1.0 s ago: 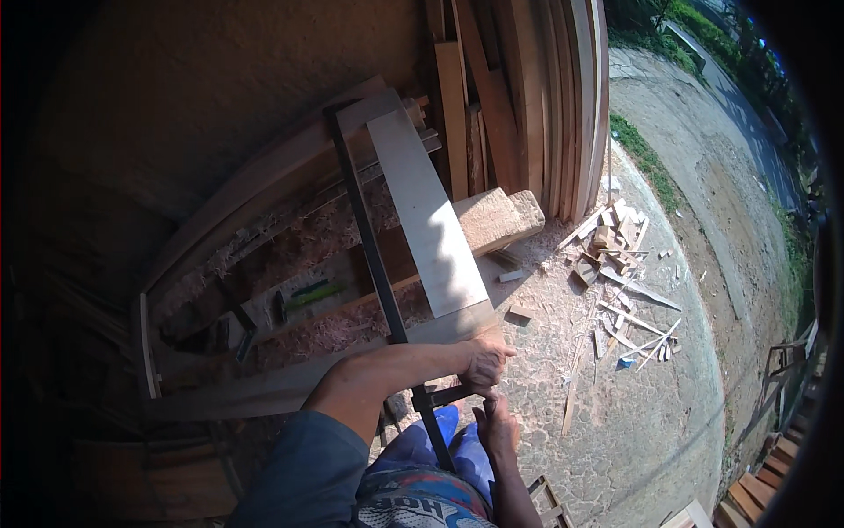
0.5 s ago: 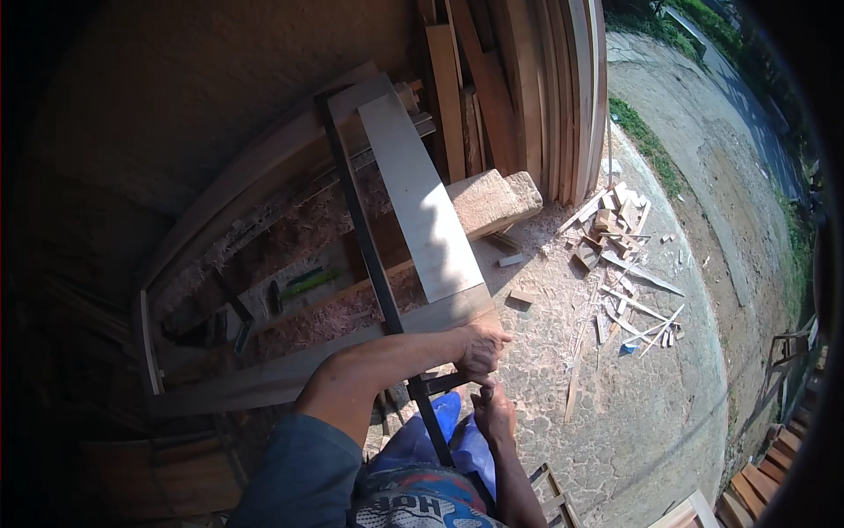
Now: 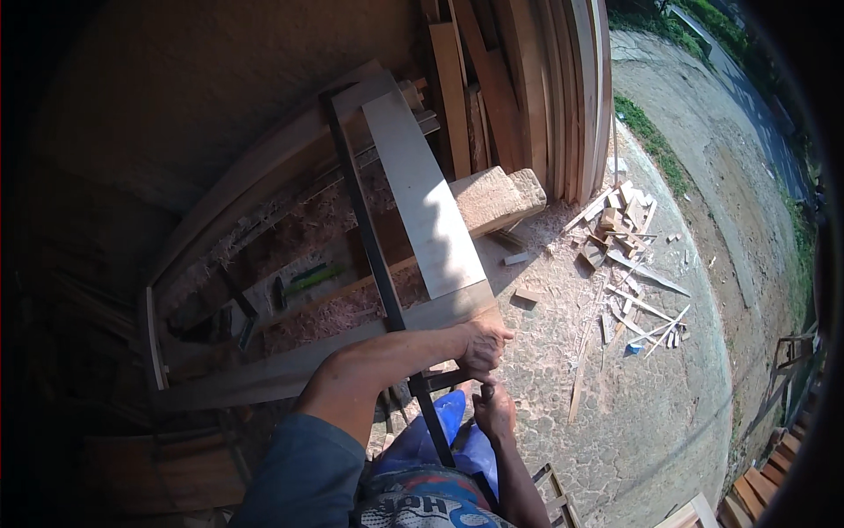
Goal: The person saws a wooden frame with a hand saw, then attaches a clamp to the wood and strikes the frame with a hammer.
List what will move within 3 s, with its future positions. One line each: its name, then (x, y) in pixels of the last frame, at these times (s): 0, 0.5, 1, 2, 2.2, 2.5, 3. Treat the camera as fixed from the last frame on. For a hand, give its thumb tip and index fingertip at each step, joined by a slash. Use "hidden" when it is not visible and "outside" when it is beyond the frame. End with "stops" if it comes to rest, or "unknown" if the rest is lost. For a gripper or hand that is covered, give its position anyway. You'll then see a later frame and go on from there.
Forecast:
long black bar clamp with red handle: (389, 300) (388, 300) (384, 299) (385, 317) (380, 321) (375, 339) (441, 383)
left hand: (488, 381)/(471, 358) (487, 381)/(470, 359) (484, 380)/(465, 359) (484, 400)/(451, 385) (478, 410)/(452, 397) (482, 419)/(458, 416) (485, 432)/(465, 430)
right hand: (471, 400)/(482, 387) (472, 404)/(480, 391) (464, 406)/(472, 394) (564, 405)/(559, 404) (576, 396)/(571, 395) (562, 375)/(560, 369) (524, 345)/(517, 337)

